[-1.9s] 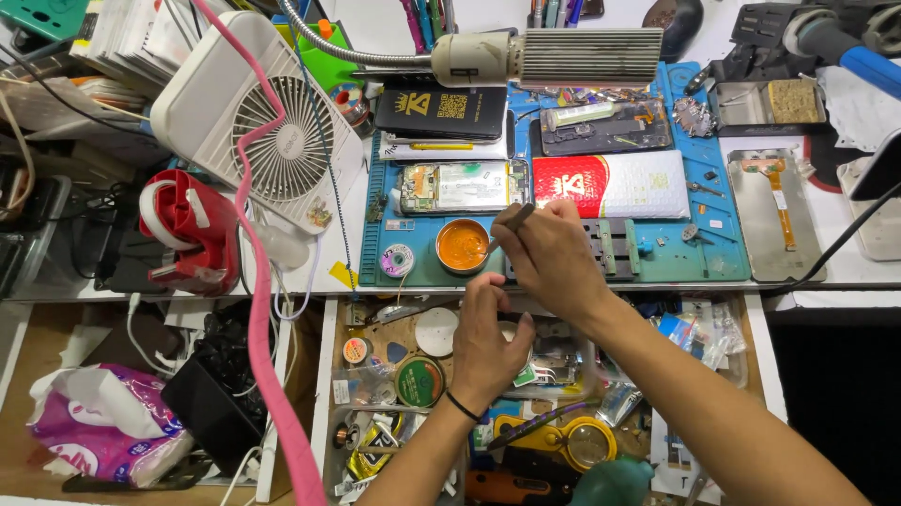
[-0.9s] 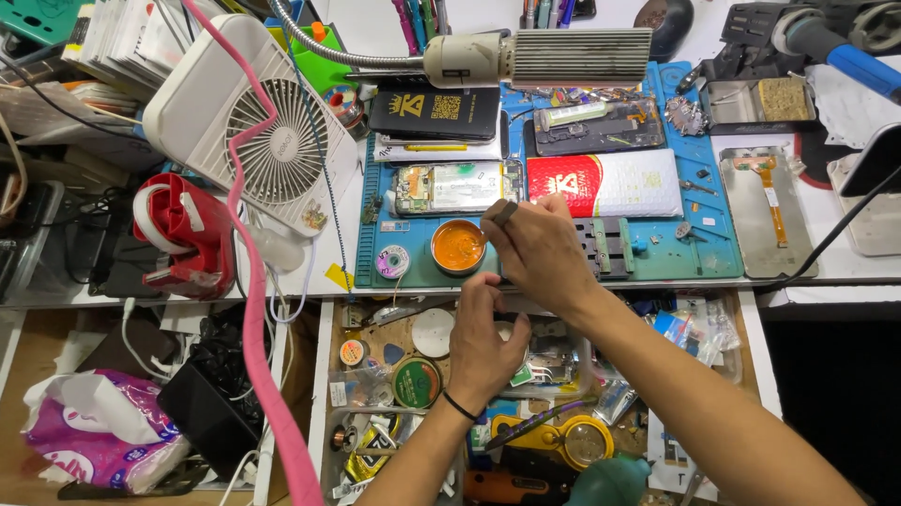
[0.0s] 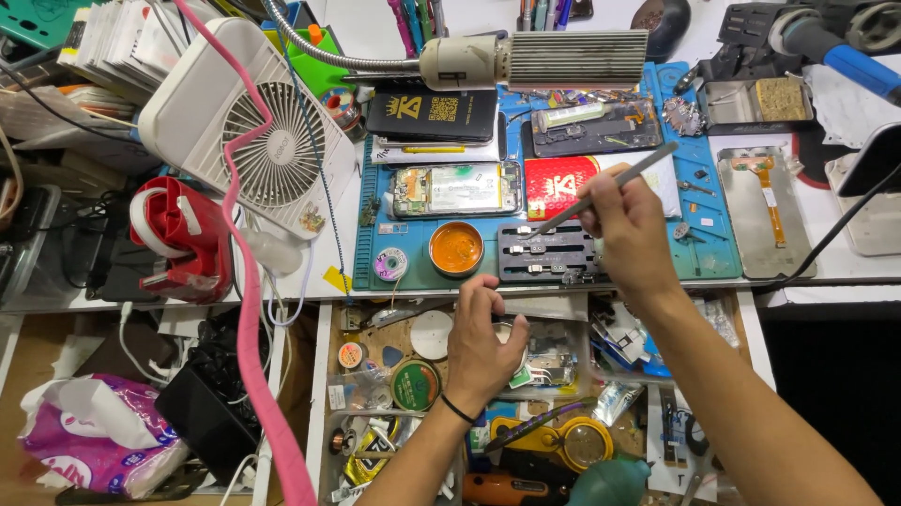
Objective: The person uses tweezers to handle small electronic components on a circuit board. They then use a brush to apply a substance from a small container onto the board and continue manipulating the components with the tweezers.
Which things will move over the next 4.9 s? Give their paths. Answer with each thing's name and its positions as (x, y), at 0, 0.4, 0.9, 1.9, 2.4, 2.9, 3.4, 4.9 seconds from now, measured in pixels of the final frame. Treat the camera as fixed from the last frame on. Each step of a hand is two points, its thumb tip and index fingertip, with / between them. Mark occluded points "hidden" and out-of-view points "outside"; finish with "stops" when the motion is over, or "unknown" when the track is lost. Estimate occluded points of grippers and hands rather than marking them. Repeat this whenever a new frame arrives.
metal curved-tip tweezers: (602, 190) (687, 262) (686, 281) (675, 293) (678, 294) (683, 295) (681, 297) (672, 296)
right hand: (597, 178)/(578, 199) (687, 248)/(660, 266) (665, 273)/(646, 277) (657, 288)/(642, 287) (659, 287)/(645, 289) (663, 287)/(648, 289) (663, 289)/(647, 289) (654, 288)/(639, 291)

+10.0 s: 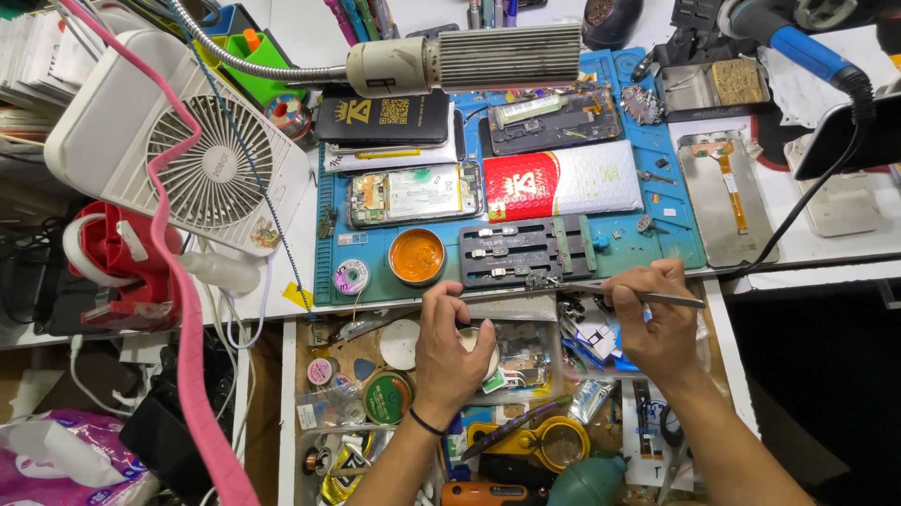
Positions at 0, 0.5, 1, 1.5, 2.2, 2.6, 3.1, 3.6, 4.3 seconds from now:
metal curved-tip tweezers: (629, 295) (629, 295) (674, 290) (652, 311) (655, 233) (665, 237) (697, 235) (680, 228) hidden
small desoldering wick spool with purple label: (351, 275) (351, 275) (351, 275) (351, 275) (351, 275) (351, 275) (345, 276) (335, 297) (463, 331)
left hand: (486, 324)/(465, 327) (487, 324)/(464, 326) (486, 324)/(463, 327) (479, 321)/(457, 319) (338, 344)/(365, 362) (299, 377)/(315, 369) (350, 288)/(348, 248) (349, 292)/(333, 285) (479, 315)/(476, 316)
right hand: (615, 286)/(600, 289) (616, 287)/(601, 291) (654, 276)/(637, 293) (638, 295)/(629, 330) (727, 257)/(694, 248) (725, 273)/(690, 263) (708, 258)/(668, 248) (675, 245)/(656, 244) (562, 382)/(574, 384)

